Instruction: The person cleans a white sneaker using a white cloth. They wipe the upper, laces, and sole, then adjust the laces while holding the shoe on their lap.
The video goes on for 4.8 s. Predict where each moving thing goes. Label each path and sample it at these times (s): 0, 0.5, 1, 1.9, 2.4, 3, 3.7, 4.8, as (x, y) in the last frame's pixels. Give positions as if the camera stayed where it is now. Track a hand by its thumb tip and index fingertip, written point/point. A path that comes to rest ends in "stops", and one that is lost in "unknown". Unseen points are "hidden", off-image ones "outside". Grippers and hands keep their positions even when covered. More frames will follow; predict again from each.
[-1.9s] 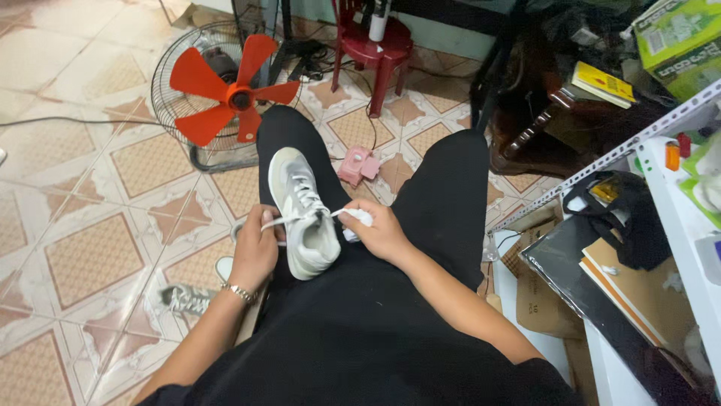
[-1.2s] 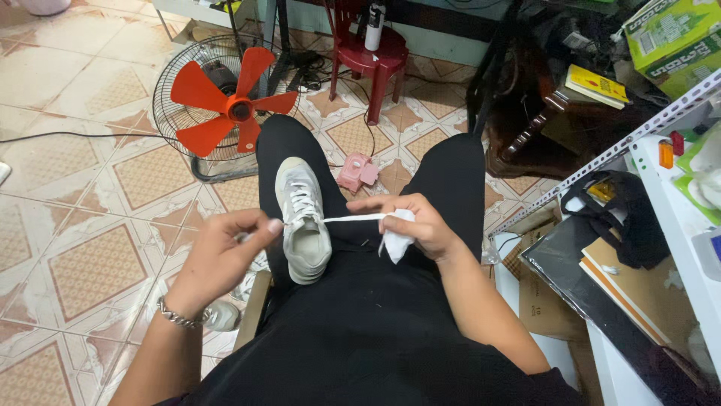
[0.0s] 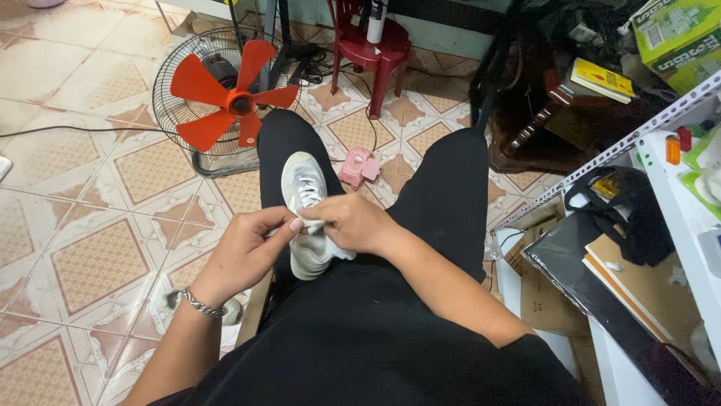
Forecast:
white cloth: (337, 247) (323, 221) (341, 219) (363, 250) (356, 247) (341, 250) (343, 248) (339, 236)
left hand: (297, 221)/(303, 237) (292, 219)/(299, 225) (278, 212)/(286, 219) (296, 241)/(300, 240) (264, 184)/(275, 188) (318, 216)/(313, 214) (315, 213)/(309, 208) (308, 212)/(302, 204)
right hand: (325, 227)/(303, 225) (321, 192)/(314, 187) (343, 203)/(328, 194) (339, 240)/(338, 237) (339, 202)/(335, 204) (320, 210)/(313, 199) (314, 208)/(307, 197) (313, 219)/(314, 189)

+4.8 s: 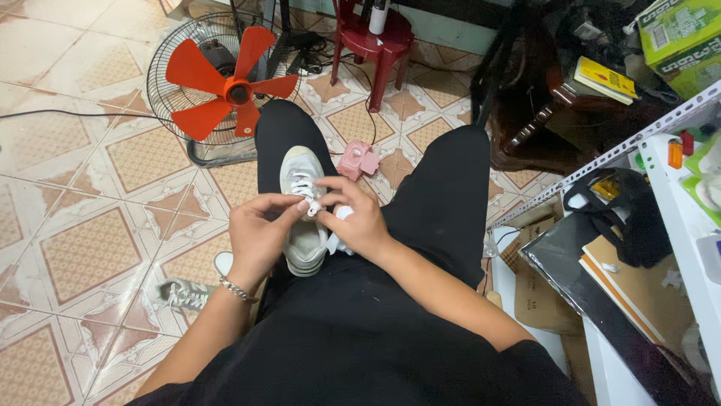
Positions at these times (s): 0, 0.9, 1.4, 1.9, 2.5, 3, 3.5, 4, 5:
white cloth: (339, 231) (360, 244) (332, 234) (333, 237) (335, 241) (333, 241) (330, 229) (330, 236) (341, 241)
left hand: (308, 206)/(302, 198) (278, 201)/(269, 194) (287, 191)/(275, 180) (307, 201)/(300, 194) (313, 209)/(306, 203) (314, 210)/(313, 205) (296, 203)/(305, 199) (303, 206)/(287, 178) (284, 205)/(254, 205)
right hand: (313, 213)/(315, 183) (349, 193)/(349, 198) (318, 184)/(317, 178) (311, 197)/(316, 179) (308, 202)/(308, 201) (320, 189)/(318, 193) (310, 216)/(307, 199) (307, 218)/(309, 219) (319, 217)/(326, 218)

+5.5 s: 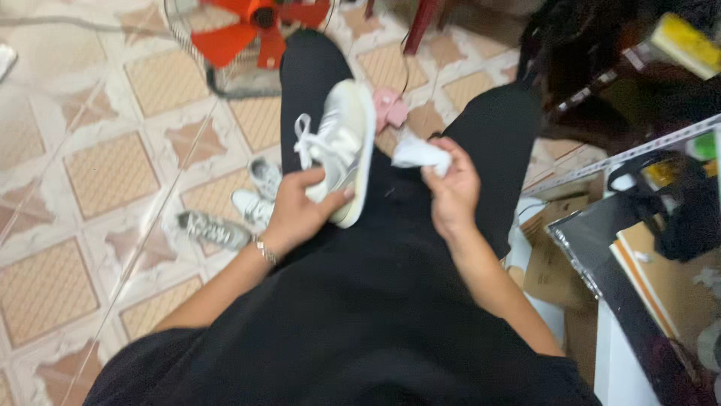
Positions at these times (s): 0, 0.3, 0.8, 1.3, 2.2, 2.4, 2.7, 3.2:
white and grey sneaker: (341, 150) (352, 165) (354, 164) (355, 164) (359, 165) (358, 165) (361, 162) (381, 151)
white cloth: (420, 153) (422, 153) (369, 208) (374, 192) (425, 169) (425, 170) (423, 169) (424, 190)
left hand: (347, 195)/(331, 194) (352, 196)/(342, 180) (345, 188)/(310, 192) (349, 178)/(349, 193) (358, 198)/(353, 187) (358, 202)/(353, 187) (352, 206)/(353, 189) (339, 195)/(326, 221)
right hand: (417, 167)/(438, 142) (425, 160)/(441, 149) (380, 199)/(360, 207) (395, 191)/(369, 189) (435, 168)/(438, 161) (434, 168)/(435, 163) (434, 166)/(437, 160) (428, 181)/(423, 159)

